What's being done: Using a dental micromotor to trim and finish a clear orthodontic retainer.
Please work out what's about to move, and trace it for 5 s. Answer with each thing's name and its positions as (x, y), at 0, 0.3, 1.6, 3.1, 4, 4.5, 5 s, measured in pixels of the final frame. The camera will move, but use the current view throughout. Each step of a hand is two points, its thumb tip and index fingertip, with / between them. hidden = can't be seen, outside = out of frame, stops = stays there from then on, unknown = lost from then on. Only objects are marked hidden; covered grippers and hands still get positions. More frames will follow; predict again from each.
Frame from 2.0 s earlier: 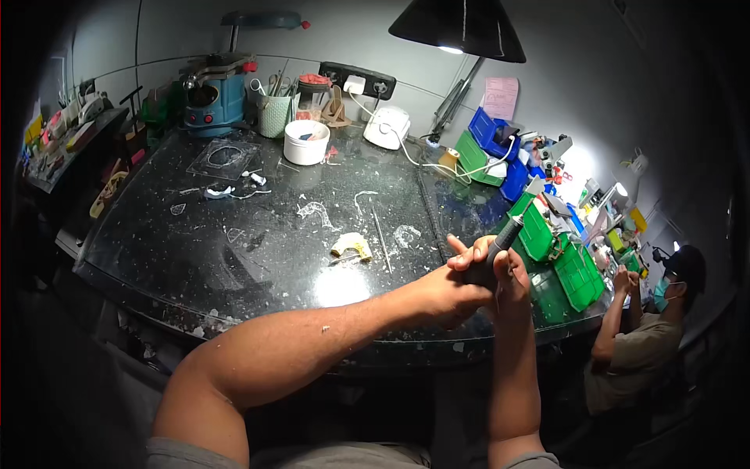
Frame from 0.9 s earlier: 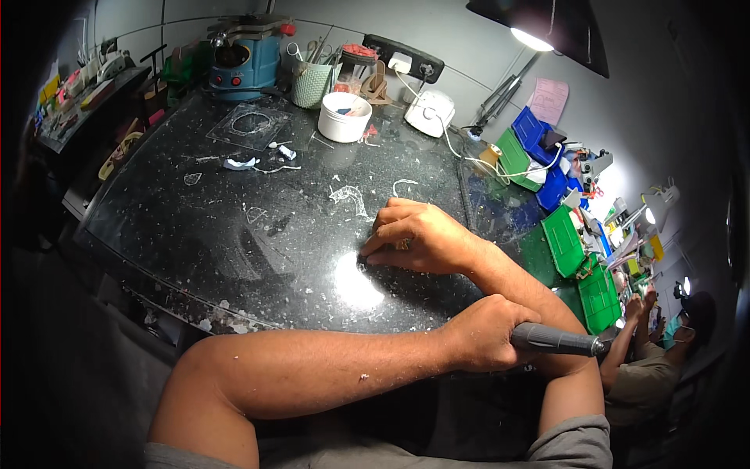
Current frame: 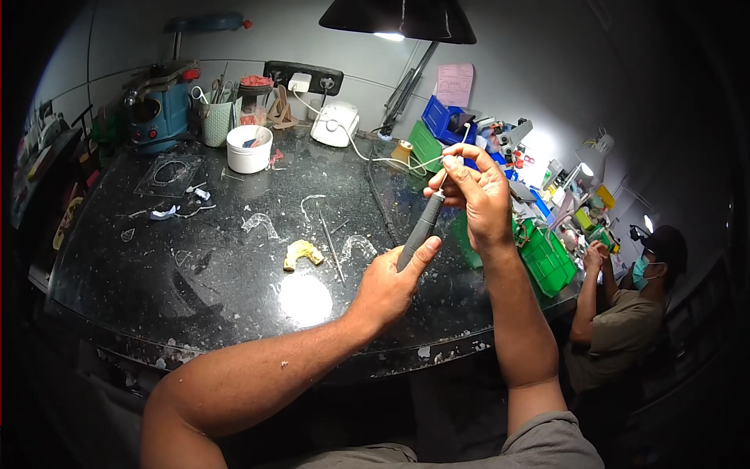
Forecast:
gray dental micromotor handpiece: (420, 234) (421, 231) (500, 268) (431, 227) (419, 237) stops
clear orthodontic retainer: (259, 223) (259, 223) (259, 223) (331, 185) (335, 193) stops
flame-shaped metal trimming bur: (444, 179) (446, 181) (506, 347) (383, 182) (373, 196) stops
left hand: (434, 240)/(416, 274) (438, 241)/(417, 273) (398, 211)/(398, 160) (306, 210)/(306, 190) (310, 218)/(311, 199) stops
right hand: (453, 158)/(446, 151) (460, 158)/(454, 151) (524, 270)/(490, 285) (380, 198)/(375, 175) (362, 207)/(369, 195) stops

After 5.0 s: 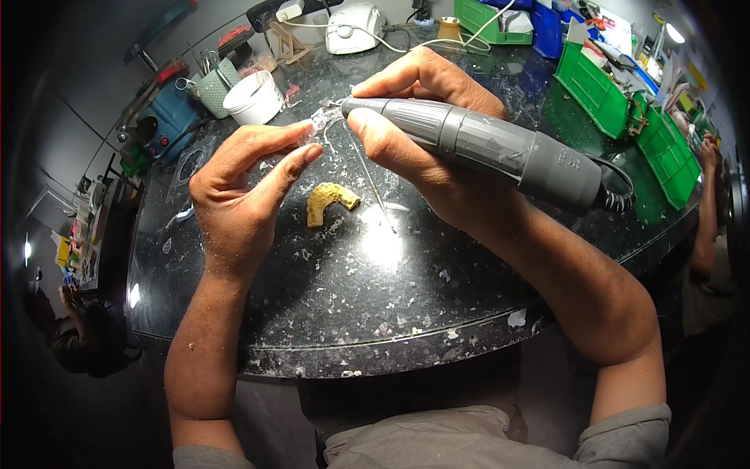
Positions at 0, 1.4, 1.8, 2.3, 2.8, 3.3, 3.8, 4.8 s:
gray dental micromotor handpiece: (478, 143) (492, 109) (489, 110) (493, 94) (501, 96) (503, 97) (497, 95) (495, 95)
flame-shaped metal trimming bur: (332, 103) (349, 115) (344, 117) (359, 99) (363, 93) (364, 98) (362, 102) (355, 110)
left hand: (311, 158)/(305, 130) (310, 157)/(310, 131) (310, 158)/(313, 132) (307, 153)/(306, 131) (325, 159)/(318, 123) (331, 165)/(325, 123) (325, 159)/(322, 122) (323, 159)/(323, 124)
right hand: (359, 122)/(366, 99) (368, 107)/(379, 104) (362, 114)/(372, 109) (381, 93)/(389, 93) (387, 88)/(392, 85) (378, 93)/(380, 96) (378, 94)/(386, 92) (371, 104)/(380, 104)

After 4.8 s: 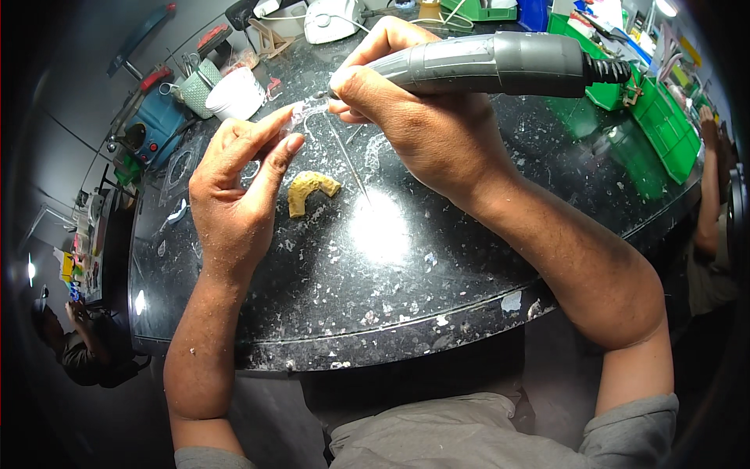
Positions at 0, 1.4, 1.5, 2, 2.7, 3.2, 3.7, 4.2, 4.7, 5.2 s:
gray dental micromotor handpiece: (469, 64) (465, 63) (464, 63) (461, 66) (460, 67) (459, 68) (460, 63) (440, 98) (465, 52) (425, 124)
flame-shaped metal trimming bur: (321, 95) (321, 100) (321, 100) (319, 99) (319, 101) (314, 104) (319, 101) hidden hidden (301, 54)
right hand: (337, 86)/(347, 85) (334, 87)/(344, 89) (335, 87)/(344, 90) (333, 89)/(342, 90) (333, 88)/(342, 90) (328, 101)/(326, 96) (333, 88)/(341, 92) (321, 98)/(318, 62) (373, 58)/(373, 46) (321, 126)/(310, 79)

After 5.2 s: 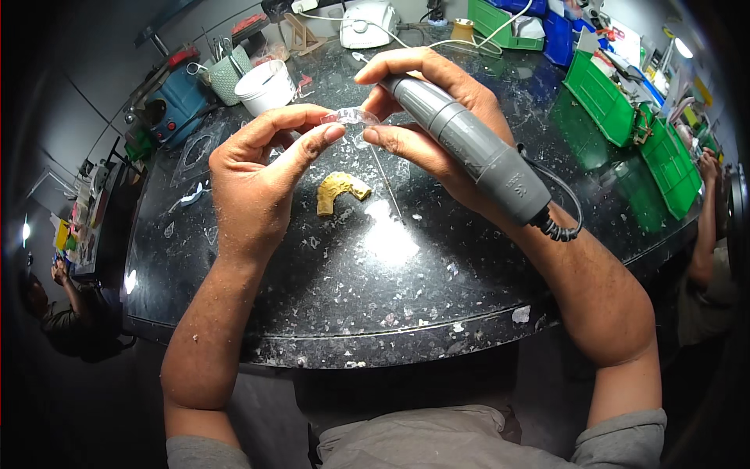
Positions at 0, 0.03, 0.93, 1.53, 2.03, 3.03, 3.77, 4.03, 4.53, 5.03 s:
gray dental micromotor handpiece: (466, 143) (468, 143) (488, 121) (487, 121) (498, 105) (496, 105) (498, 106) (503, 99) stops
flame-shaped metal trimming bur: (360, 57) (360, 58) (350, 107) (346, 110) (357, 104) (355, 108) (353, 112) stops
left hand: (332, 135)/(327, 113) (332, 134)/(327, 113) (327, 135)/(324, 124) (326, 137)/(322, 126) (324, 136)/(319, 122) (319, 135)/(313, 122) (328, 142)/(324, 129) stops
right hand: (368, 130)/(365, 83) (368, 131)/(365, 85) (370, 116)/(384, 105) (367, 119)/(383, 109) (384, 99)/(390, 105) (376, 107)/(390, 113) (377, 107)/(380, 106) (378, 100)/(395, 116) (380, 101)/(392, 115) (378, 101)/(387, 115)

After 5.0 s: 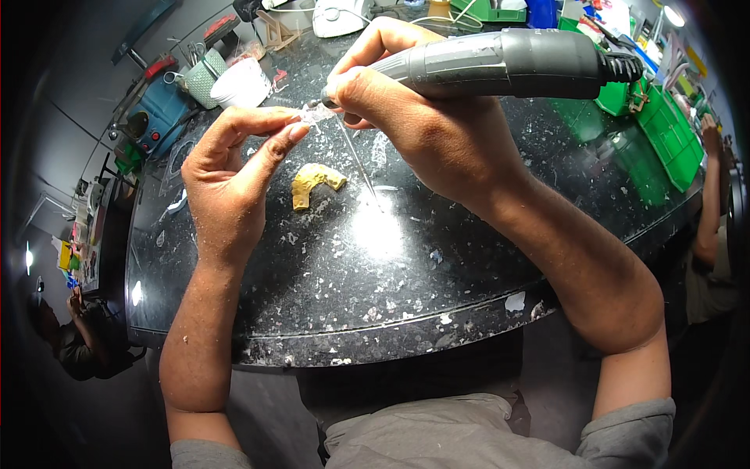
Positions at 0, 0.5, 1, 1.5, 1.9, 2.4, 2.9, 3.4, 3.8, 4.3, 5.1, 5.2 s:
gray dental micromotor handpiece: (472, 66) (468, 74) (463, 72) (462, 72) (461, 71) (460, 76) (460, 74) (464, 68) (464, 65) (465, 63) (463, 67) (470, 62)
right hand: (331, 85)/(347, 99) (332, 92)/(342, 94) (329, 93)/(336, 97) (328, 96)/(339, 98) (326, 97)/(338, 99) (322, 103)/(335, 105) (323, 102)/(335, 102) (331, 93)/(337, 98) unknown

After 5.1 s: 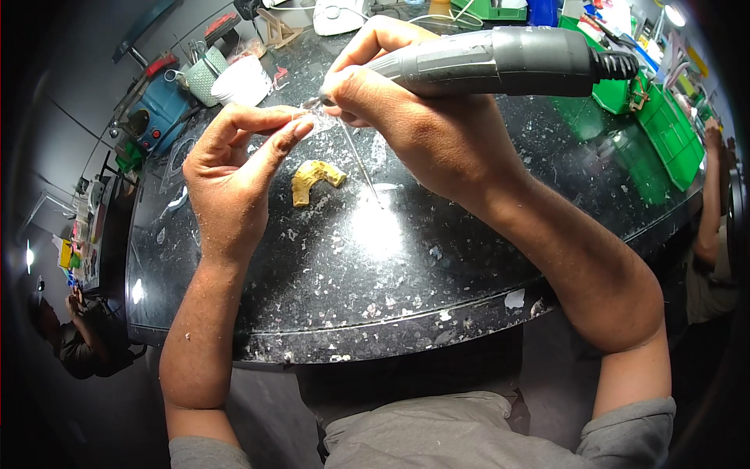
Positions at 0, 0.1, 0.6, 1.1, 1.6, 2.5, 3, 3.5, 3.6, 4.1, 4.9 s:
gray dental micromotor handpiece: (463, 64) (469, 59) (467, 58) (464, 59) (463, 62) (437, 102) (444, 96) (481, 63) (469, 74) (470, 83) (464, 78)
clear orthodontic retainer: (320, 118) (320, 118) (318, 116) (318, 118) (315, 116) (308, 112) (317, 117) (311, 122) (303, 121) (307, 117) (312, 120)
flame-shaped metal trimming bur: (311, 103) (317, 100) (319, 103) (316, 104) (313, 105) (306, 81) (303, 69) (335, 47) (304, 63) (296, 102) (296, 101)
right hand: (328, 84)/(344, 99) (332, 79)/(349, 96) (339, 83)/(345, 97) (335, 84)/(341, 98) (322, 77)/(342, 103) (320, 120)/(317, 74) (327, 112)/(322, 77) (361, 55)/(342, 53) (348, 65)/(323, 56) (327, 102)/(322, 90) (324, 103)/(320, 91)

